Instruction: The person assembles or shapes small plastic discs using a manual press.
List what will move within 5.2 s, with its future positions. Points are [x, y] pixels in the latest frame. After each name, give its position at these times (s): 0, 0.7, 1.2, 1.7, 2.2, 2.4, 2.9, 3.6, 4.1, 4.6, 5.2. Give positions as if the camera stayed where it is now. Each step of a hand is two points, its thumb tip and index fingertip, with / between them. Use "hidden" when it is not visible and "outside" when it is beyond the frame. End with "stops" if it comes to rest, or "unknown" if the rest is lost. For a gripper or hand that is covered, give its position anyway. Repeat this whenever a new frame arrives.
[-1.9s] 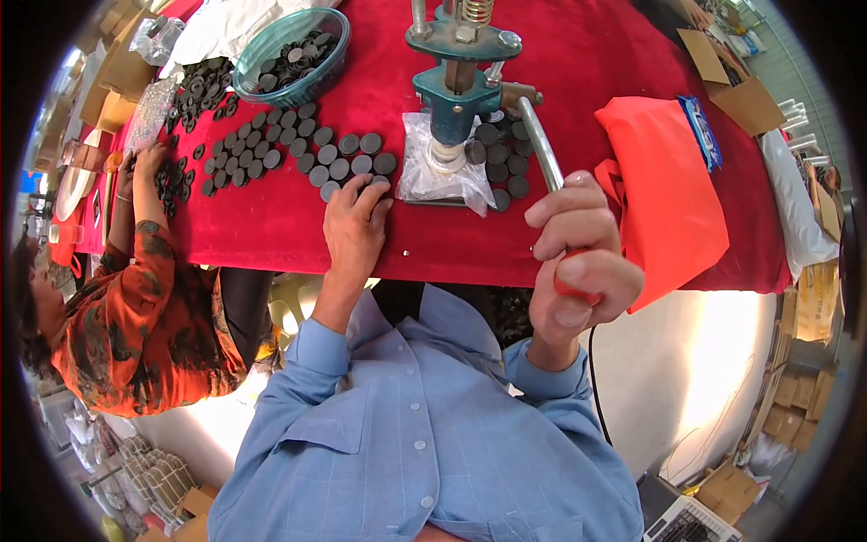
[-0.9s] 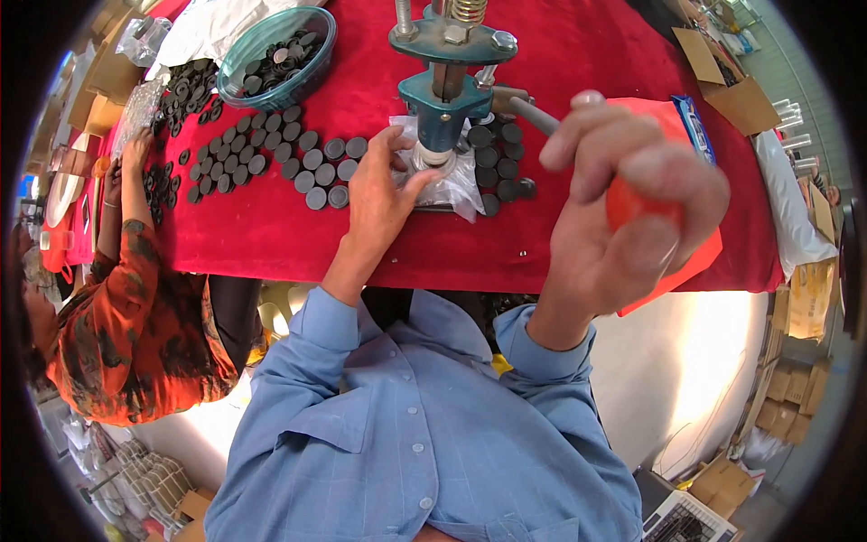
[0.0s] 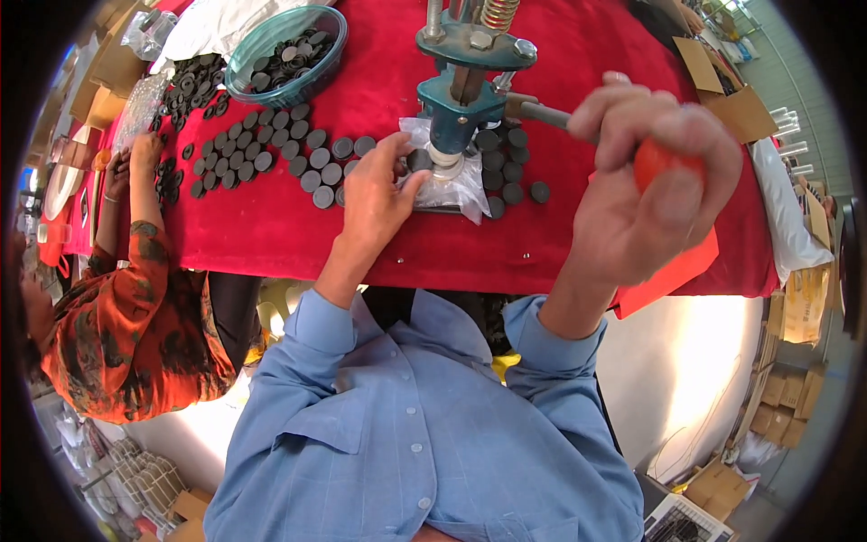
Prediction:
metal press lever with red knob: [576, 123] [565, 177] [578, 193] [609, 146] [559, 208] [563, 211] [617, 144] [602, 151] [560, 204] [597, 122] [590, 119]
black plastic disc: [364, 146] [364, 151] [396, 164] [432, 162] hidden hidden hidden hidden hidden hidden hidden
black plastic disc: [352, 169] [352, 169] [352, 169] [352, 169] [360, 177] [363, 180] [417, 165] [429, 162] hidden hidden hidden
black plastic disc: [343, 196] [343, 196] [343, 196] [343, 196] [343, 196] [343, 196] [343, 196] [343, 196] [342, 204] [417, 167] [438, 158]
left hand: [426, 174]/[406, 136] [386, 150]/[371, 126] [398, 178]/[385, 142] [452, 174]/[429, 123] [367, 183]/[367, 156] [368, 190]/[368, 161] [425, 177]/[408, 128] [456, 174]/[419, 123] [346, 215]/[350, 186] [425, 179]/[392, 122] [464, 174]/[417, 109]
right hand: [686, 194]/[662, 110] [611, 315]/[612, 262] [594, 324]/[612, 257] [697, 235]/[691, 136] [541, 336]/[561, 314] [546, 335]/[563, 312] [694, 211]/[693, 122] [669, 256]/[674, 160] [527, 324]/[566, 308] [681, 126]/[688, 65] [677, 146]/[687, 73]

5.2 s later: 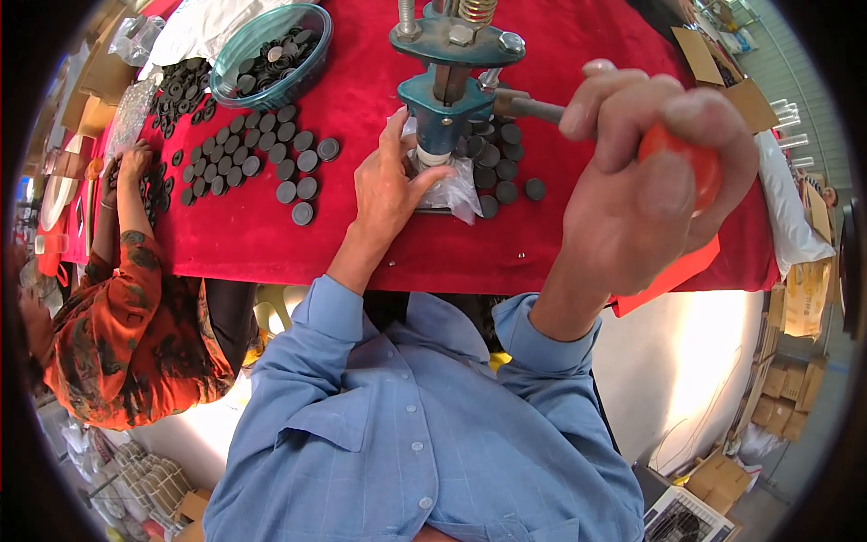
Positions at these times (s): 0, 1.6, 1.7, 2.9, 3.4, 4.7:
metal press lever with red knob: [569, 118] [568, 170] [558, 187] [546, 207] [547, 203] [558, 42]
black plastic disc: [302, 213] hidden hidden hidden hidden [308, 247]
left hand: [452, 172]/[402, 108] [436, 178]/[407, 127] [435, 178]/[407, 126] [437, 173]/[408, 117] [438, 169]/[407, 117] [369, 235]/[350, 186]
right hand: [669, 148]/[681, 63] [591, 298]/[639, 225] [547, 331]/[597, 272] [504, 325]/[557, 325] [513, 326]/[554, 318] [528, 161]/[545, 140]

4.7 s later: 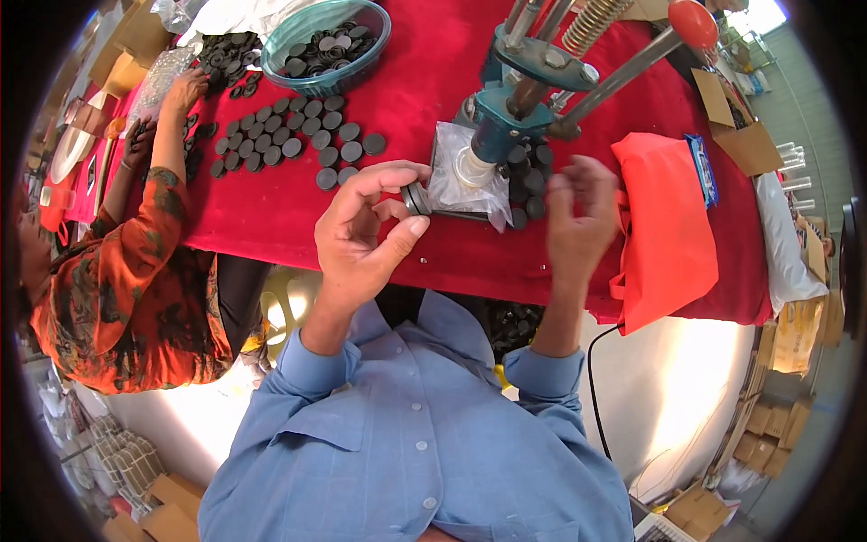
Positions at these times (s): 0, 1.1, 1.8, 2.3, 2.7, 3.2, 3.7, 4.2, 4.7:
black plastic disc: [417, 199] [489, 234] [489, 270] [435, 239] [443, 235] [451, 219] [450, 249] [446, 259] [444, 258]
black plastic disc: hidden hidden hidden hidden [516, 167] [500, 211] [503, 241] [501, 252] [492, 250]
left hand: [419, 221]/[411, 173] [479, 242]/[489, 208] [484, 276]/[481, 247] [419, 199]/[444, 207] [440, 206]/[451, 201] [488, 222]/[487, 199] [494, 245]/[496, 215] [495, 259]/[491, 233] [490, 257]/[481, 231]
right hand: [560, 176]/[576, 159] [491, 244]/[506, 216] [487, 268]/[497, 246] [522, 179]/[535, 164] [501, 162]/[518, 146] [500, 225]/[514, 193] [507, 248]/[526, 225] [498, 259]/[522, 237] [494, 257]/[513, 236]

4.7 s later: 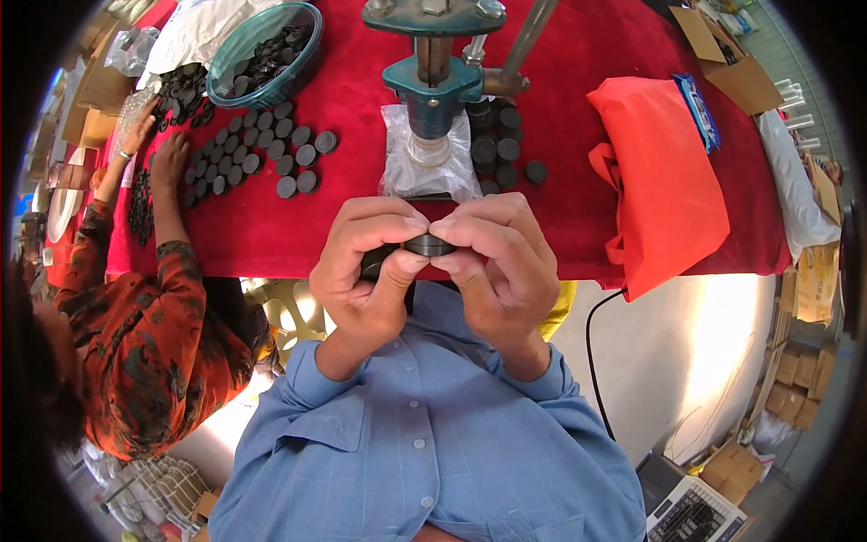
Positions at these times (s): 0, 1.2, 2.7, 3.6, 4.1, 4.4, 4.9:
black plastic disc: [375, 262] [422, 247] hidden hidden hidden hidden hidden
black plastic disc: hidden hidden hidden [506, 190] [489, 228] [493, 215] [486, 251]
black plastic disc: hidden hidden hidden [489, 190] [474, 235] [473, 221] [451, 223]
left hand: [427, 252]/[414, 224] [406, 197]/[441, 192] [430, 216]/[442, 205] [466, 203]/[474, 185] [454, 235]/[480, 196] [461, 228]/[476, 191] [469, 254]/[471, 231]
right hand: [436, 250]/[447, 226] [414, 259]/[423, 217] [571, 293]/[575, 274] [488, 208]/[508, 159] [474, 266]/[496, 191] [483, 236]/[499, 204] [487, 248]/[496, 228]

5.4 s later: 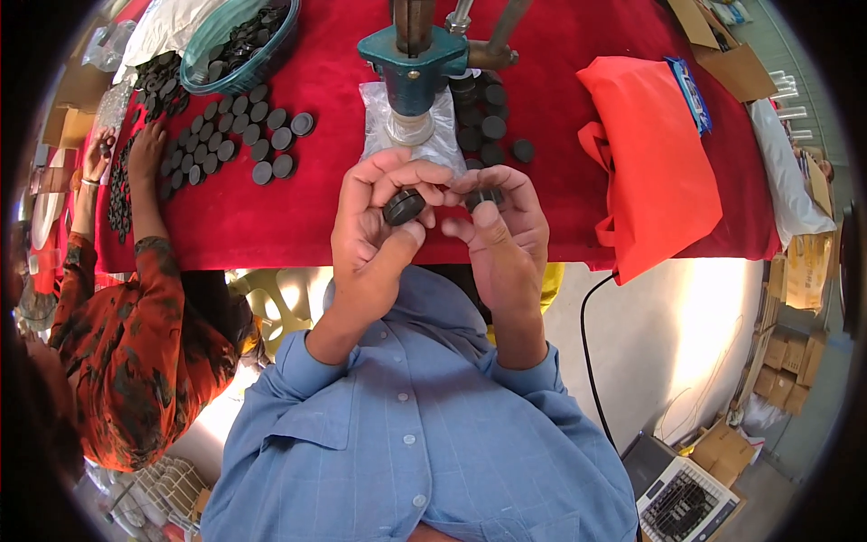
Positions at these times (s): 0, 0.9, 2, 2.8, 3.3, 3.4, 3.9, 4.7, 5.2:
black plastic disc: [484, 199] [503, 257] [517, 245] [533, 261] [535, 282] [538, 287] hidden hidden hidden
black plastic disc: [404, 206] [451, 237] hidden hidden hidden hidden hidden hidden hidden
black plastic disc: [476, 170] [476, 170] [473, 179] [495, 238] [511, 261] [518, 269] hidden hidden hidden
black plastic disc: [523, 150] [523, 150] [523, 150] [523, 150] [523, 150] [523, 150] [523, 150] [504, 190] [493, 212]
black plastic disc: hidden [492, 155] [492, 155] [492, 155] [492, 155] [492, 155] [485, 170] [471, 202] [482, 224]
left hand: [417, 224]/[400, 147] [444, 242]/[444, 219] [471, 193]/[472, 168] [479, 239]/[484, 223] [496, 268]/[499, 253] [504, 274]/[505, 259] [496, 174]/[504, 151] [473, 219]/[471, 175] [462, 227]/[477, 197]
right hand: [488, 197]/[486, 177] [467, 235]/[471, 216] [520, 210]/[516, 199] [500, 239]/[509, 220] [514, 273]/[518, 254] [519, 279]/[525, 259] [543, 271]/[544, 259] [509, 199]/[502, 166] [475, 235]/[493, 188]

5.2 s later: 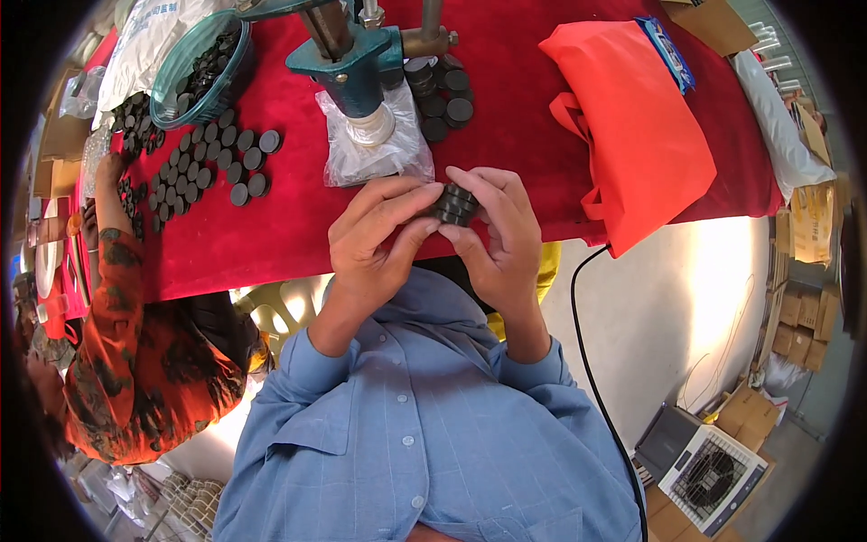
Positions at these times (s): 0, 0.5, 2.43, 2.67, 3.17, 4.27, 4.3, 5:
black plastic disc: [459, 199] [452, 230] [451, 234] [446, 234] [430, 211] hidden hidden hidden
black plastic disc: [450, 213] [454, 247] [392, 261] [385, 261] [383, 239] [373, 217] [374, 219] [368, 246]
black plastic disc: hidden hidden hidden hidden hidden [440, 155] [437, 161] [434, 217]
left hand: [433, 219]/[439, 187] [441, 259]/[434, 211] [438, 236]/[430, 217] [434, 236]/[423, 214] [419, 219]/[412, 203] [360, 172]/[384, 163] [360, 172]/[385, 164] [422, 225]/[418, 198]
right hand: [447, 225]/[457, 174] [452, 247]/[466, 203] [457, 230]/[461, 210] [449, 233]/[455, 212] [431, 217]/[434, 197] [437, 172]/[439, 134] [434, 178]/[437, 138] [432, 222]/[437, 197]

